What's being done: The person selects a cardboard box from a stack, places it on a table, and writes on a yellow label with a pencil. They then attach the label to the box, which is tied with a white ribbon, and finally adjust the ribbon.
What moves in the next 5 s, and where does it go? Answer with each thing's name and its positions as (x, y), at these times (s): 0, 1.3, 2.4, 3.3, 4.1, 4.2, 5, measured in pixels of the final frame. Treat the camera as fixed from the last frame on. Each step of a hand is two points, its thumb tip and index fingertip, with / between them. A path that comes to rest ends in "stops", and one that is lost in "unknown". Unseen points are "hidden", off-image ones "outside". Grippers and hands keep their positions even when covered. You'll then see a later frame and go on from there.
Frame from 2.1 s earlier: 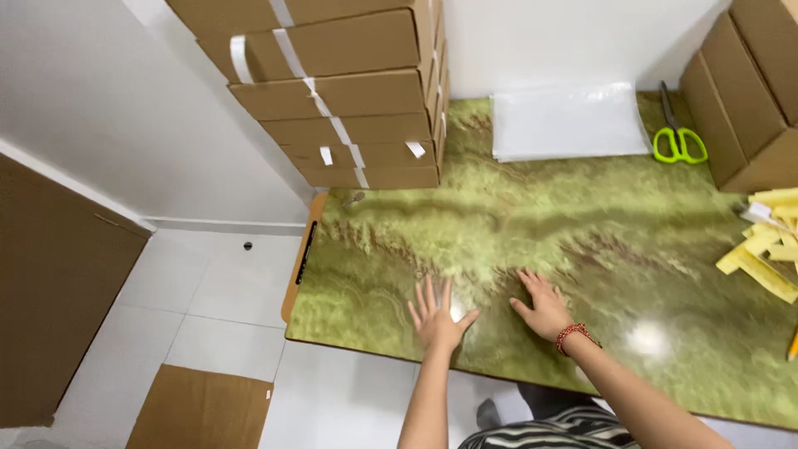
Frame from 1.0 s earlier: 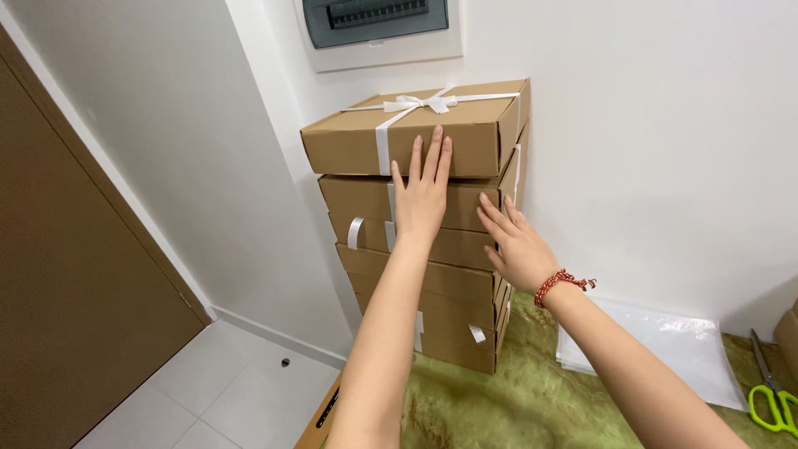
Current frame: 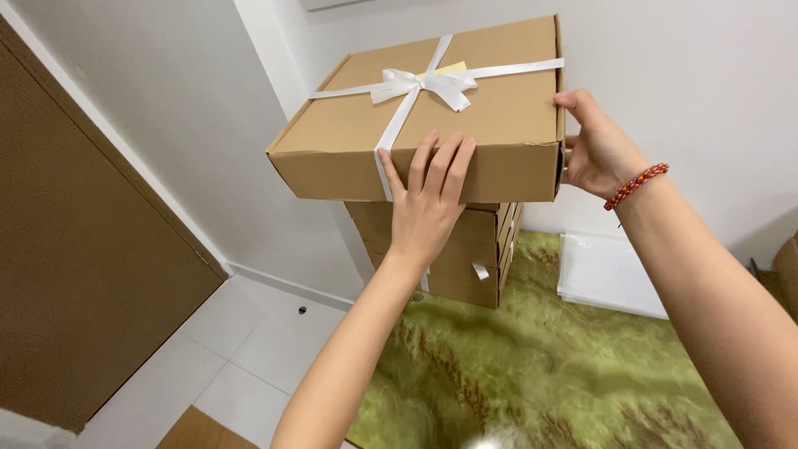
cardboard box with white ribbon bow: (424, 112) (537, 378) (540, 400) stops
yellow paper label: (446, 71) (540, 359) (548, 385) (586, 370) outside outside outside
left hand: (453, 198)/(468, 140) (418, 410)/(417, 398) (527, 422)/(524, 402) (528, 418)/(504, 382) outside/(684, 445) outside outside
right hand: (559, 97)/(562, 102) (668, 432)/(642, 403) (563, 390)/(568, 384) (615, 366)/(621, 364) outside outside outside

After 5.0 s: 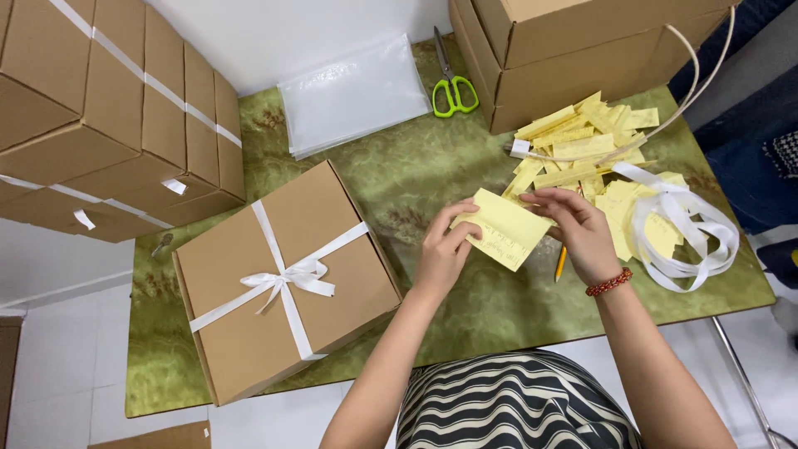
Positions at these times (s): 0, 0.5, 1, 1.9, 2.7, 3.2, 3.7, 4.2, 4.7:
yellow paper label: (504, 229) (504, 221) (493, 216) (495, 226) (497, 236) (499, 239) (500, 242) (507, 249) (515, 250)
left hand: (469, 230)/(475, 238) (461, 212)/(490, 206) (485, 227)/(479, 205) (499, 240)/(486, 207) (491, 232)/(484, 218) (482, 234)/(478, 228) (483, 237)/(479, 233) (497, 242)/(495, 235) (496, 240)/(496, 236)
right hand: (547, 204)/(534, 193) (517, 206)/(515, 195) (519, 206)/(520, 196) (512, 214)/(505, 194) (509, 222)/(505, 209) (504, 230)/(499, 217) (503, 233)/(499, 220) (506, 242)/(503, 235) (533, 235)/(539, 237)

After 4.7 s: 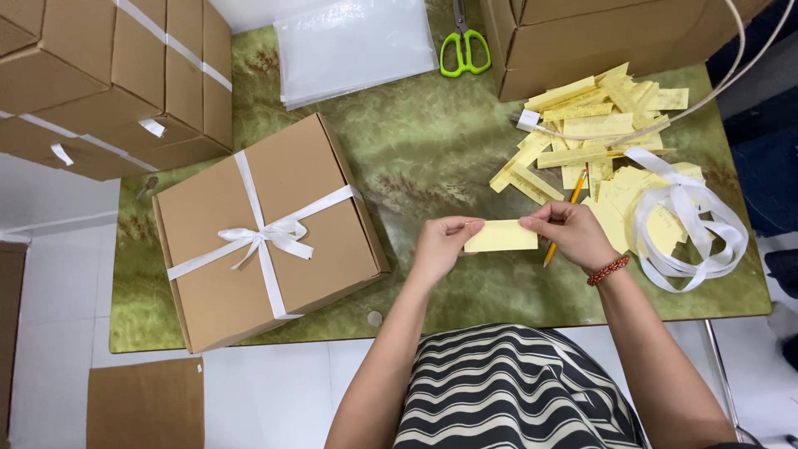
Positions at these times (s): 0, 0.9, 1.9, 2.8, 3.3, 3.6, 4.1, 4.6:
yellow paper label: (501, 236) (403, 230) (266, 260) (249, 256) stops
yellow pencil: (566, 216) (557, 219) (326, 221) (310, 222) stops
left hand: (481, 224)/(483, 218) (383, 224)/(384, 219) (271, 255)/(269, 250) (268, 252)/(240, 230) stops
right hand: (523, 222)/(528, 224) (545, 241)/(540, 246) (296, 233)/(301, 228) (294, 236)/(293, 238) (290, 236)/(298, 246) (291, 235)/(301, 249) (285, 233)/(290, 233) (294, 236)/(299, 238)

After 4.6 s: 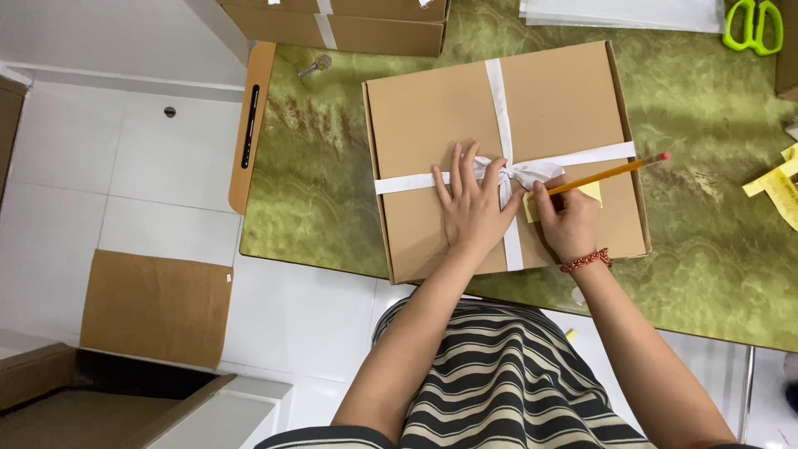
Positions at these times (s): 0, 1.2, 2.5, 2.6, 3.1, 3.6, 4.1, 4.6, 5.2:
yellow pencil: (601, 175) (611, 175) (621, 174) (626, 173) (618, 173) (623, 172) (634, 173) (629, 171) (640, 170)
right hand: (539, 185)/(543, 189) (550, 180)/(552, 188) (555, 182)/(558, 186) (557, 179)/(559, 182) (555, 179)/(557, 184) (564, 177)/(565, 185) (570, 177)/(570, 184) stops

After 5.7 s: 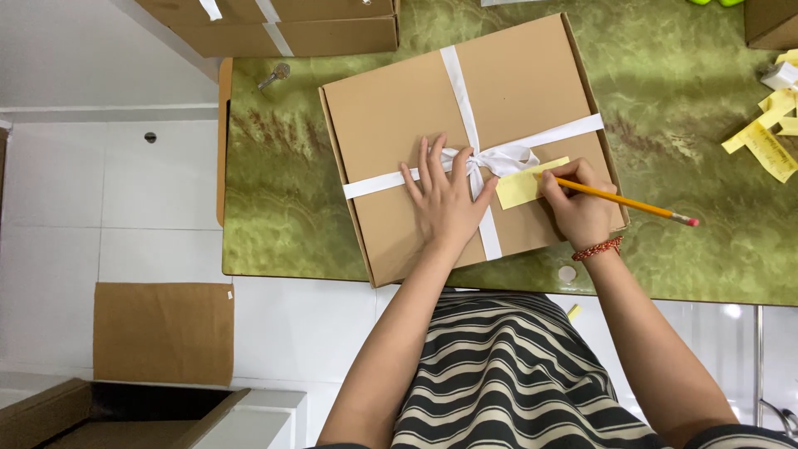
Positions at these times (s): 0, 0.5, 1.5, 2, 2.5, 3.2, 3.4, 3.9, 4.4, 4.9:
yellow pencil: (616, 198) (604, 205) (609, 198) (634, 154) (629, 153) (632, 152) (634, 152) (640, 154) (646, 152) (647, 153)
right hand: (547, 173)/(552, 172) (543, 175)/(547, 176) (550, 168)/(553, 169) (560, 158)/(560, 162) (555, 158)/(554, 160) (558, 159)/(558, 161) (561, 157)/(560, 161) (567, 155)/(564, 157) (571, 155)/(567, 158) (572, 155)/(573, 157)

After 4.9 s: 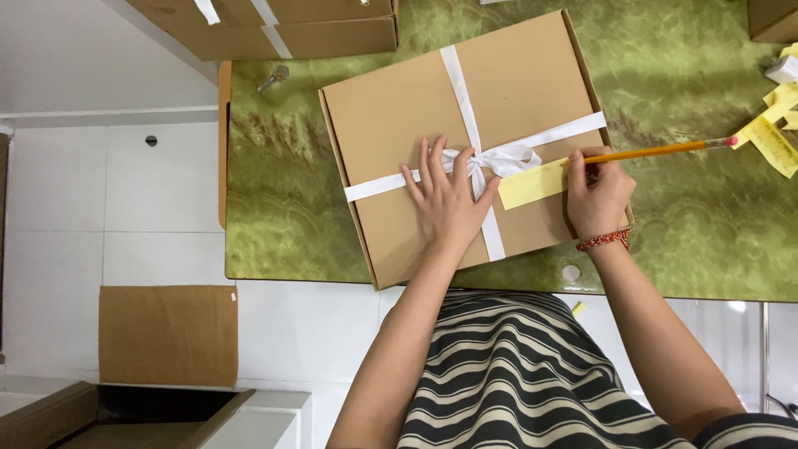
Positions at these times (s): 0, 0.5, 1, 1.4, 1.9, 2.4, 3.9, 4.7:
yellow pencil: (651, 151) (662, 146) (590, 164) (585, 168) (587, 164) (639, 155) (601, 158) (596, 157)
right hand: (575, 153)/(575, 156) (579, 152)/(572, 159) (522, 175)/(522, 177) (518, 178)/(516, 180) (521, 176)/(521, 179) (558, 155)/(551, 161) (529, 175)/(528, 178) (529, 172)/(529, 175)

